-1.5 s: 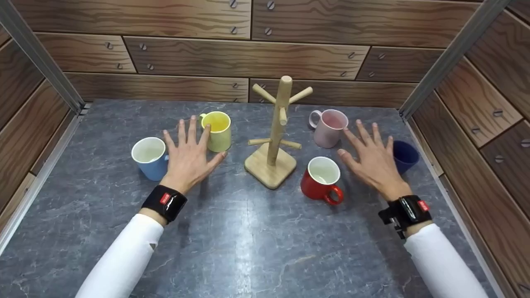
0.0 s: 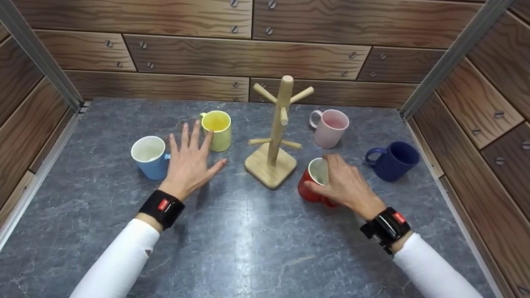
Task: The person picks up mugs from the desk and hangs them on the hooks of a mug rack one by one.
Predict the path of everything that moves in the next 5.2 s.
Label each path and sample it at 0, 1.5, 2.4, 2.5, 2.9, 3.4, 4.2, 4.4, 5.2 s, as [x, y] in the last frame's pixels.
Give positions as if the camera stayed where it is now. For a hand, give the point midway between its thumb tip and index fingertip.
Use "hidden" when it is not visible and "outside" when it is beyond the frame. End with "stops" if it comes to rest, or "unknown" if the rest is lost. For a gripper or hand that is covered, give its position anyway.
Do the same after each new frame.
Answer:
red mug: [315, 181] [279, 188] [256, 175] [251, 172] [238, 166] [232, 156] [238, 153] [244, 154] [258, 154]
left hand: [229, 150] [287, 180] [262, 166] [256, 162] [243, 156] [235, 144] [237, 141] [240, 143] [242, 143]
right hand: [321, 175] [285, 190] [290, 179] [289, 178] [279, 167] [271, 153] [271, 152] [275, 152] [296, 160]

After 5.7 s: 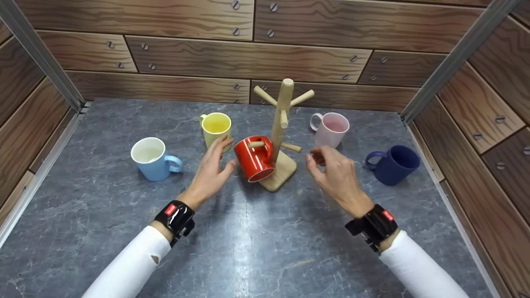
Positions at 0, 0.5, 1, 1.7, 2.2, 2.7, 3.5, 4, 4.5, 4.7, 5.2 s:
left hand: [243, 154] [244, 154] [290, 134] [290, 131] [275, 127] [268, 125] [237, 140] [235, 156] [231, 164] [232, 165] unknown
right hand: [316, 160] [308, 158] [305, 155] [303, 159] [294, 167] [287, 168] [353, 151] [376, 146] [385, 149] [385, 152] [384, 156]

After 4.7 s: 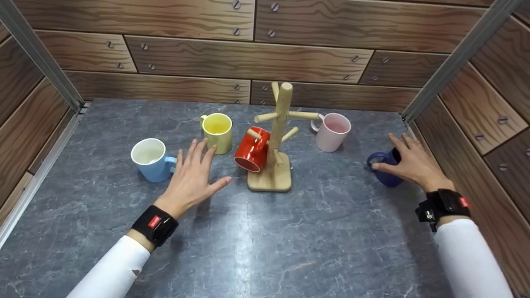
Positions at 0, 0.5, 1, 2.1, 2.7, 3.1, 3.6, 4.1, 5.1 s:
dark blue mug: [388, 168] [388, 168] [388, 169] [346, 184] [319, 187] [301, 191] [288, 187] [287, 181] [280, 176]
right hand: [386, 153] [385, 156] [384, 163] [352, 173] [328, 175] [311, 178] [301, 175] [298, 170] [291, 163]

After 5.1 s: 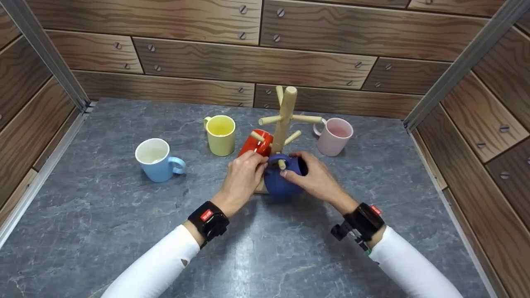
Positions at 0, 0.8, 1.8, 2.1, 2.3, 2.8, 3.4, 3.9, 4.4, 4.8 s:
wooden mug rack: [279, 142] [279, 142] [279, 142] [279, 142] [279, 143] [283, 144] [288, 146] [288, 149] stops
dark blue mug: [284, 177] [279, 177] [260, 174] stops
left hand: [276, 166] [276, 163] [271, 129] [271, 127] [271, 128] [271, 121] [274, 112] [279, 108] [283, 106] [279, 111]
right hand: [293, 166] [297, 166] [328, 130] [327, 126] [325, 126] [324, 136] [318, 146] [305, 150] [293, 151] [310, 152]

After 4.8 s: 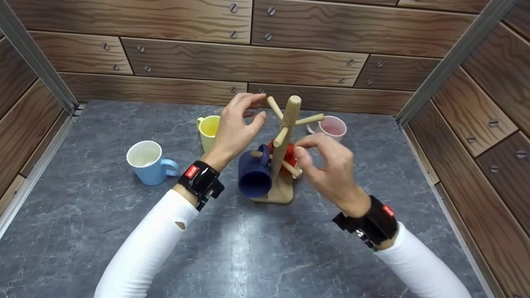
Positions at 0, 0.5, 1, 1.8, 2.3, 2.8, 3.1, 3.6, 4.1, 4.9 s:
pink mug: [330, 130] [330, 130] [330, 130] [330, 130] [330, 130] [330, 130] [313, 136] [323, 138] [340, 145] [344, 173]
left hand: [272, 110] [244, 142] [232, 156] [228, 165] [227, 167] [228, 169] [228, 170] [230, 171] [232, 169] [243, 163]
right hand: [304, 151] [350, 143] [341, 133] [330, 124] unknown

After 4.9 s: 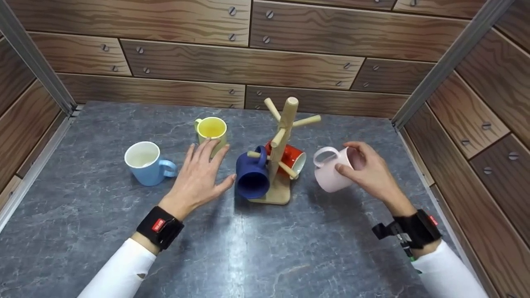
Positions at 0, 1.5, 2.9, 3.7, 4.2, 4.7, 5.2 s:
pink mug: [337, 169] [317, 187] [299, 188] [289, 186] stops
left hand: [241, 164] [307, 180] [293, 176] [288, 172] [278, 174] [219, 158] [185, 157]
right hand: [345, 160] [327, 176] [307, 177] [300, 179] [303, 177] [330, 166] [334, 171]

